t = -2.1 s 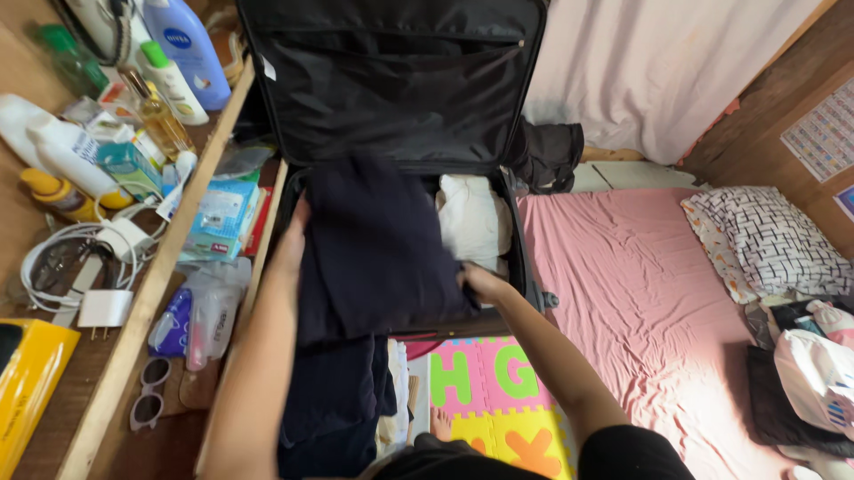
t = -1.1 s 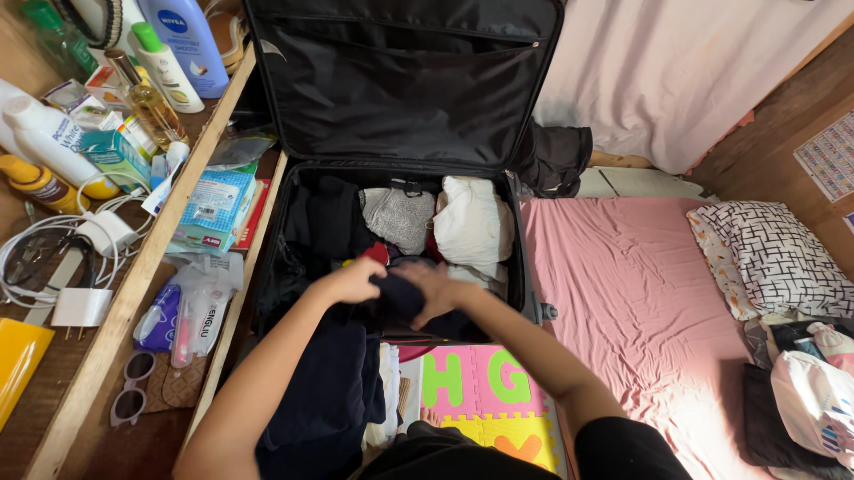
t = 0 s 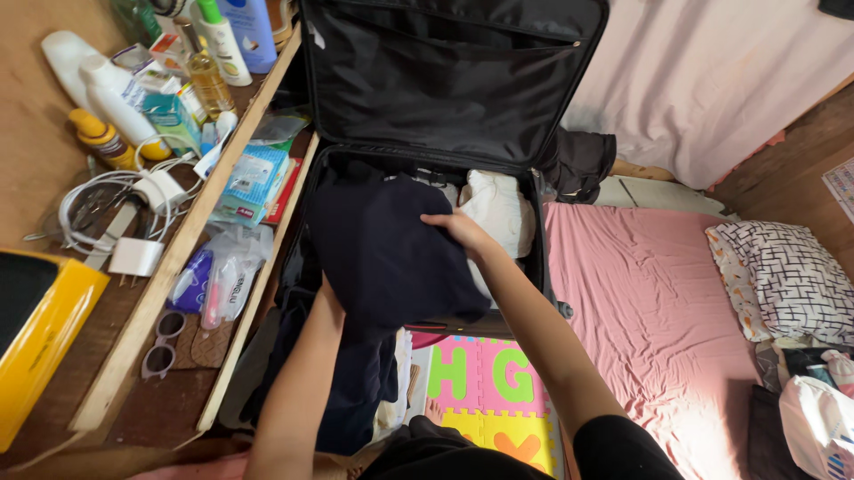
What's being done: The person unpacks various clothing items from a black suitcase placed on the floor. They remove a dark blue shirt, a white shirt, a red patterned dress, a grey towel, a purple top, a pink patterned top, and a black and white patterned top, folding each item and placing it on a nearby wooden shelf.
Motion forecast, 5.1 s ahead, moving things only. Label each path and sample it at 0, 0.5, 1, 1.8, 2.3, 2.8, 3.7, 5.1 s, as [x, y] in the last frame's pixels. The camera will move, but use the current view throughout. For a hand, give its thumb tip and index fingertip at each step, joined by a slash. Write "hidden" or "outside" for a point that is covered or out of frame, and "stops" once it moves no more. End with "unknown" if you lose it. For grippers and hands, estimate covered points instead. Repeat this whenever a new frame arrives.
dark blue shirt: [390, 251] [334, 345] [337, 351] [323, 379] [301, 361] stops
white shirt: [496, 211] [496, 211] [496, 211] [496, 211] [496, 211] [496, 211] [475, 190] [418, 235]
left hand: [342, 228]/[366, 227] [295, 307]/[273, 291] [353, 409]/[333, 332] [343, 332]/[312, 310] [378, 328]/[359, 290] [436, 244]/[428, 215] [466, 202]/[477, 204] [349, 221]/[382, 215]
right hand: [422, 219]/[415, 218] [359, 343]/[367, 312] [348, 363]/[358, 322] [346, 367]/[359, 329] [460, 244]/[478, 225] [462, 244]/[490, 202] [513, 183]/[511, 171] [496, 191]/[468, 192]

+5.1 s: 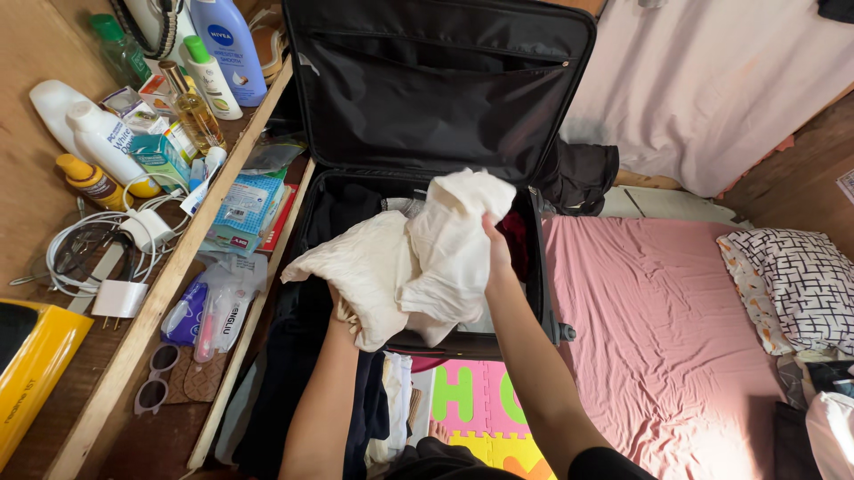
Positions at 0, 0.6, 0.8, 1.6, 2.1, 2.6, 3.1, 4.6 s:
white shirt: [411, 260] [381, 264] [390, 260] [355, 287] [365, 280] [330, 319] [331, 381] [296, 390]
left hand: [339, 251]/[373, 242] [335, 261]/[374, 248] [341, 259]/[381, 251] [332, 278]/[354, 262] [323, 295]/[345, 290] [250, 343]/[273, 322] [269, 369]/[262, 363] [364, 351]/[348, 339]
right hand: [484, 216]/[457, 217] [403, 231]/[398, 245] [432, 228]/[403, 235] [403, 250]/[411, 234] [401, 269]/[386, 269] [349, 302]/[336, 302] [361, 374]/[361, 368] [328, 438]/[342, 364]

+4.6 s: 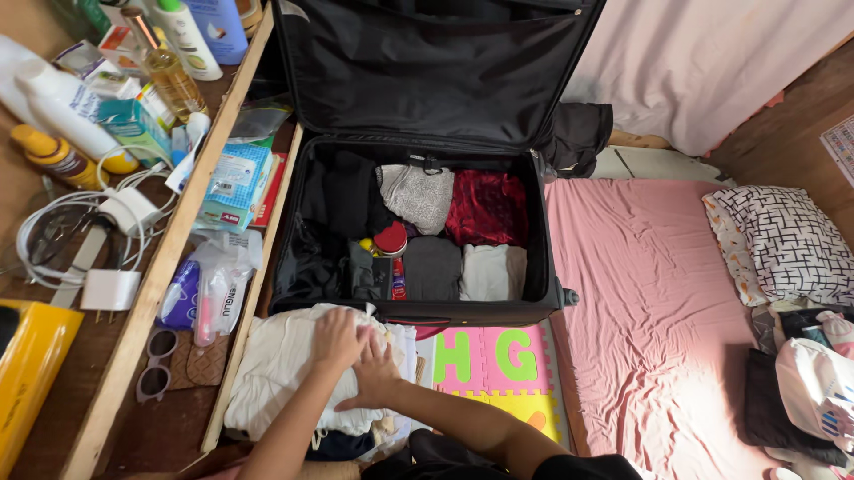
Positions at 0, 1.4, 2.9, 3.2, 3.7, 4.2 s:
red patterned satin dress: [487, 208] [487, 208] [493, 180] [466, 224] [452, 227] [451, 229]
left hand: [370, 327]/[352, 315] [431, 247]/[420, 232] [508, 167]/[487, 169] [475, 123]/[484, 138] [472, 244]/[473, 156] [488, 263]/[447, 195]
right hand: [338, 415]/[348, 341] [491, 203]/[491, 200] [535, 91]/[519, 101] [521, 142]/[535, 97] [509, 169]/[487, 171] [483, 175]/[473, 178]

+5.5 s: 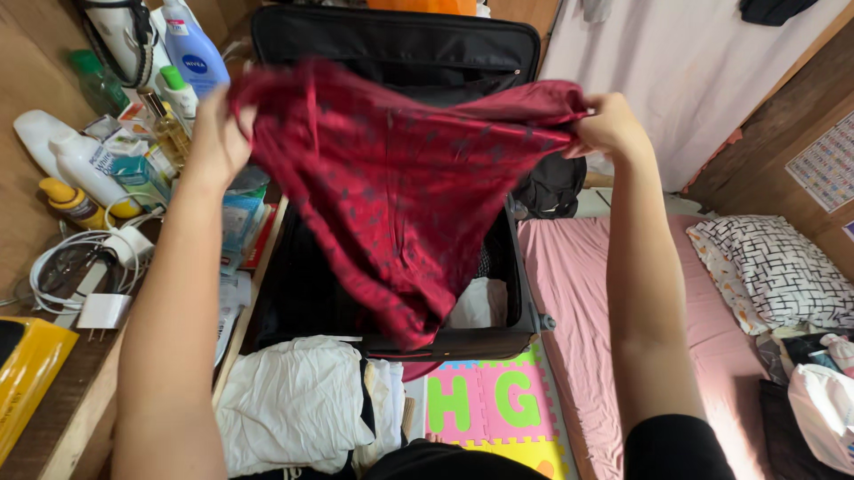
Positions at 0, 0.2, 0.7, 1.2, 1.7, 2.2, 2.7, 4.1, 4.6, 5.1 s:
red patterned satin dress: [400, 180] [414, 195] [409, 229] [414, 279] [416, 201] [417, 213] [404, 213] [425, 235] [429, 205] [419, 255]
left hand: [253, 102]/[258, 80] [252, 172]/[266, 142] [294, 211]/[343, 224] [352, 251]/[360, 250] [322, 180]/[327, 164] [285, 171]/[289, 164] [235, 153]/[240, 152] [377, 134]/[371, 130] [379, 149]/[351, 112] [384, 316]/[388, 301]
right hand: [577, 130]/[565, 116] [620, 79]/[601, 79] [519, 250]/[517, 257] [512, 223]/[500, 229] [527, 160]/[526, 153] [560, 128]/[557, 117] [584, 149]/[580, 148] [500, 207]/[497, 193] [492, 145]/[496, 95] [481, 306]/[464, 289]

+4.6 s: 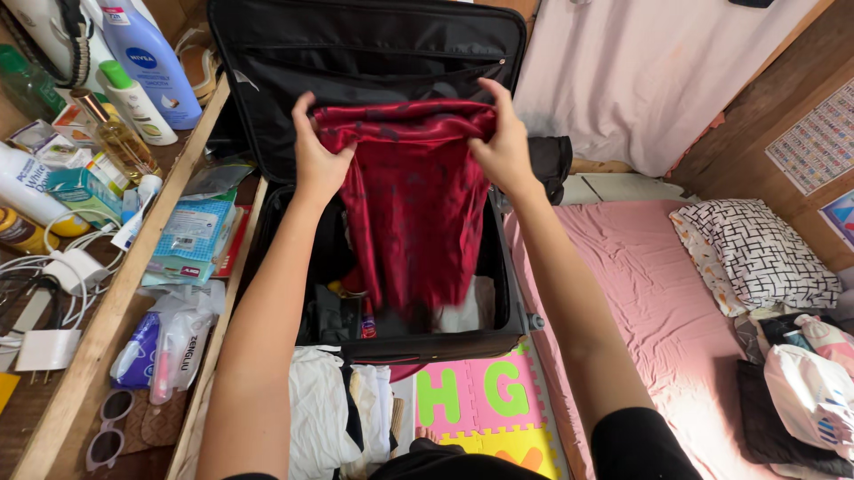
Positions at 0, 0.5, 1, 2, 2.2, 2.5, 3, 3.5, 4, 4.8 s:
red patterned satin dress: [411, 207] [403, 253] [410, 261] [390, 234] [371, 244] [347, 249] [381, 219] [317, 300] [320, 321] [321, 299]
left hand: [354, 146]/[322, 107] [368, 317]/[372, 303] [381, 279]/[367, 252] [418, 279]/[421, 281] [377, 247]/[390, 246] [346, 247]/[362, 244] [324, 317]/[335, 321] [309, 291]/[339, 287] [296, 317]/[323, 320] [236, 309]/[287, 278]
right hand: [476, 142]/[480, 88] [469, 305]/[450, 287] [463, 263]/[457, 243] [420, 240]/[409, 233] [416, 251]/[402, 238] [429, 249]/[402, 242] [386, 215]/[379, 184] [330, 291]/[311, 279] [357, 304]/[345, 312] [363, 297]/[346, 284]

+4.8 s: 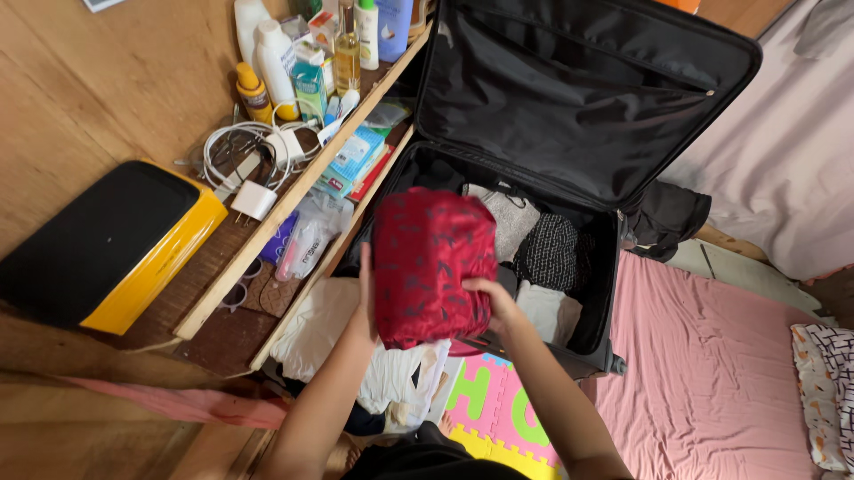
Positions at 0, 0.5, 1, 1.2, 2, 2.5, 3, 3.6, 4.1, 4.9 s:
red patterned satin dress: [431, 267] [442, 247] [452, 249] [459, 247] [498, 250] [506, 244] [482, 237] [475, 241] [312, 254] [273, 282]
brown patterned pouch: [274, 295] [269, 277] [280, 258] [285, 249] [311, 201] stops
clear plastic bag with pink item: [311, 237] [311, 237] [323, 212] [325, 206] [321, 202] [324, 193] [345, 162] stops
purple wipes pack: [279, 239] [279, 239] [293, 220] [296, 212] [311, 191] [317, 178] [322, 151] stops
light blue packets: [351, 159] [351, 159] [351, 159] [351, 159] [371, 135] [384, 119] [380, 112] stops
left hand: [366, 241]/[413, 234] [307, 272]/[242, 273] [326, 248]/[285, 228] [330, 239]/[283, 224] [362, 167]/[329, 157] [372, 159]/[345, 142] [306, 223]/[253, 251] [325, 201]/[282, 215] [237, 276]/[248, 266] [315, 265]/[300, 242]
right hand: [466, 283]/[453, 263] [472, 268]/[461, 246] [482, 271]/[471, 246] [488, 270]/[478, 248] [523, 271]/[517, 254] [531, 264]/[524, 249] [509, 257]/[499, 238] [499, 261]/[493, 238] [319, 267]/[312, 253] [326, 284]/[319, 250]

